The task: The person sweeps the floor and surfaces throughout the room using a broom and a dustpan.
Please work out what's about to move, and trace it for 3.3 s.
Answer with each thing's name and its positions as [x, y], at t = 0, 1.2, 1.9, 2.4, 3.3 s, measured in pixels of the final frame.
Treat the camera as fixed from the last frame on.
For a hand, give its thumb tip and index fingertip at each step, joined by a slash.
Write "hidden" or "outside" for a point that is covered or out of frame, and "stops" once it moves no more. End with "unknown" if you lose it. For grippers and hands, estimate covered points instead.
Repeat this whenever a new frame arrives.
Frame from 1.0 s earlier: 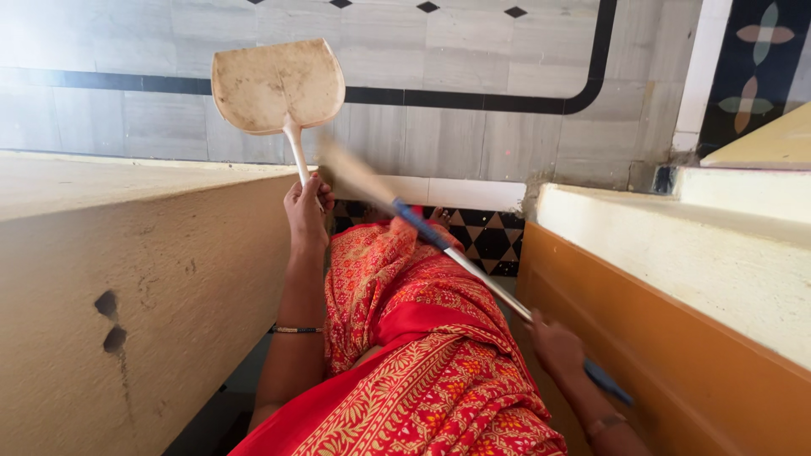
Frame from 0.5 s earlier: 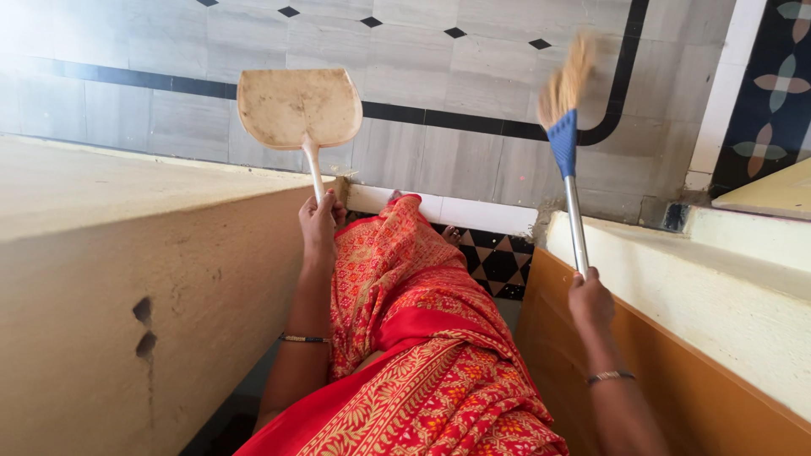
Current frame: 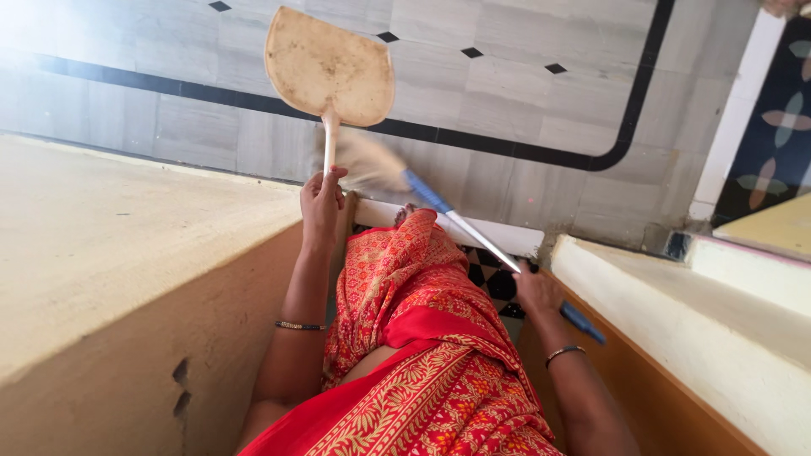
beige plastic dustpan: [329, 84] [192, 89] [143, 125] [153, 90] [63, 53]
grass broom with blue and silver handle: [432, 198] [496, 83] [345, 151] [515, 9] [161, 19]
left hand: [332, 169]/[346, 175] [238, 157]/[255, 155] [209, 170]/[224, 161] [228, 132]/[236, 129] [134, 72]/[146, 74]
right hand: [519, 275]/[524, 269] [545, 172]/[557, 175] [444, 126]/[449, 123] [574, 87]/[583, 109] [310, 25]/[316, 30]

